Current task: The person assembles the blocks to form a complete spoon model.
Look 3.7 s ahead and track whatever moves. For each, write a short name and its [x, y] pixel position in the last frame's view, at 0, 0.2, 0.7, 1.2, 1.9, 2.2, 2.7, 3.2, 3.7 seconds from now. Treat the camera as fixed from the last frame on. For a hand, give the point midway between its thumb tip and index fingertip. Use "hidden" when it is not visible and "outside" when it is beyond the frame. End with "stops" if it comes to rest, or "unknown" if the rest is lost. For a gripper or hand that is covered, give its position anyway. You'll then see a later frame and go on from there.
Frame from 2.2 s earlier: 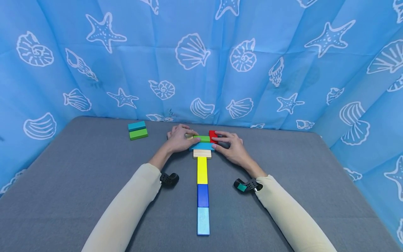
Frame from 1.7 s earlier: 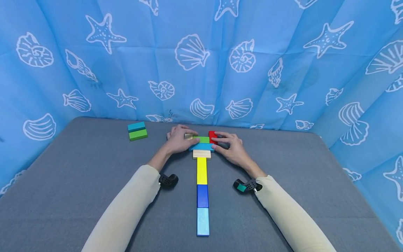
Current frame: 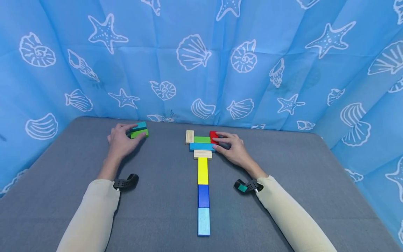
green wooden block: [140, 134] [140, 133] [140, 134] [142, 134] [145, 134] [144, 133] [152, 124] [173, 125] [191, 128]
left hand: [144, 129] [143, 131] [142, 134] [142, 134] [143, 135] [143, 134] [152, 125] [173, 125] [191, 128]

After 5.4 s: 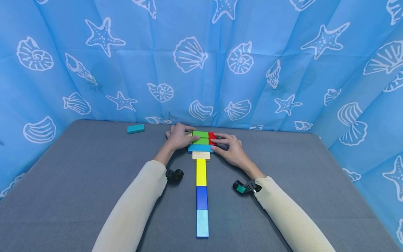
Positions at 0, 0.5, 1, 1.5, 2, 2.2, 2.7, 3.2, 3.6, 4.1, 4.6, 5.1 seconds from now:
teal wooden block: [135, 129] [135, 129] [135, 129] [135, 129] [135, 129] [135, 129] [135, 128] [135, 128] [135, 128] [137, 130] [139, 131] [144, 128]
left hand: [201, 134] [201, 134] [195, 131] [179, 130] [168, 127] [161, 125] [142, 124] [135, 127] [135, 129] [136, 131] [137, 132] [143, 129]

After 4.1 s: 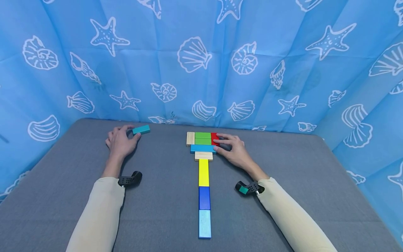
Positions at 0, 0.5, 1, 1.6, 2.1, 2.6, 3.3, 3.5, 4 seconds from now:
teal wooden block: [141, 130] [143, 130] [148, 128] [171, 124] [190, 124] [201, 125] [203, 128] stops
left hand: [139, 130] [140, 131] [146, 128] [170, 125] [189, 124] [201, 124] [203, 126] stops

